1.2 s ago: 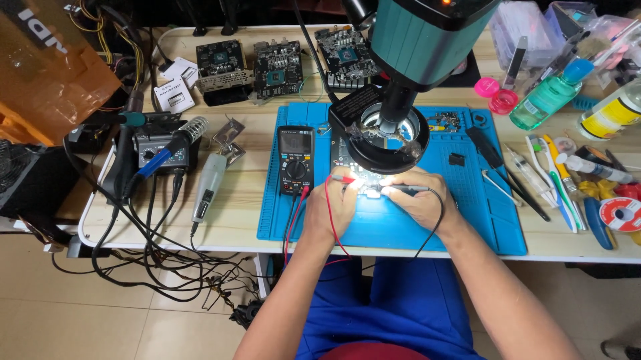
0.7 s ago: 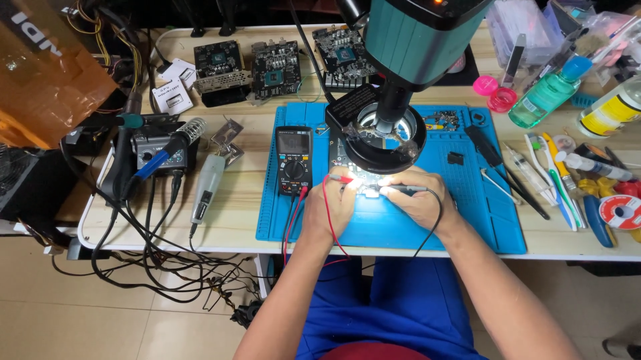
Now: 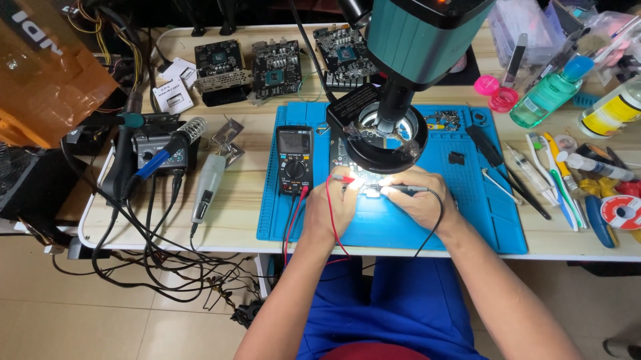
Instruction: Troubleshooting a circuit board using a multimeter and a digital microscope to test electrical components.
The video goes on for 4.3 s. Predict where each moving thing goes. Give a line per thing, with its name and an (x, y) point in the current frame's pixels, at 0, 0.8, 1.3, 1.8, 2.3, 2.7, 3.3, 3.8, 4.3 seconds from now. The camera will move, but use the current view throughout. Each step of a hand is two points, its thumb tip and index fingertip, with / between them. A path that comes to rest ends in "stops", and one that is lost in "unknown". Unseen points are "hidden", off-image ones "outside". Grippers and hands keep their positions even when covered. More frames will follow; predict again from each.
right hand: (386, 189)/(387, 184) (385, 190)/(387, 183) (387, 188)/(386, 180) (389, 187)/(387, 180) (388, 187)/(387, 180) (388, 187)/(386, 180) (388, 180)/(386, 176) (393, 146)/(396, 155) (399, 111)/(396, 118)

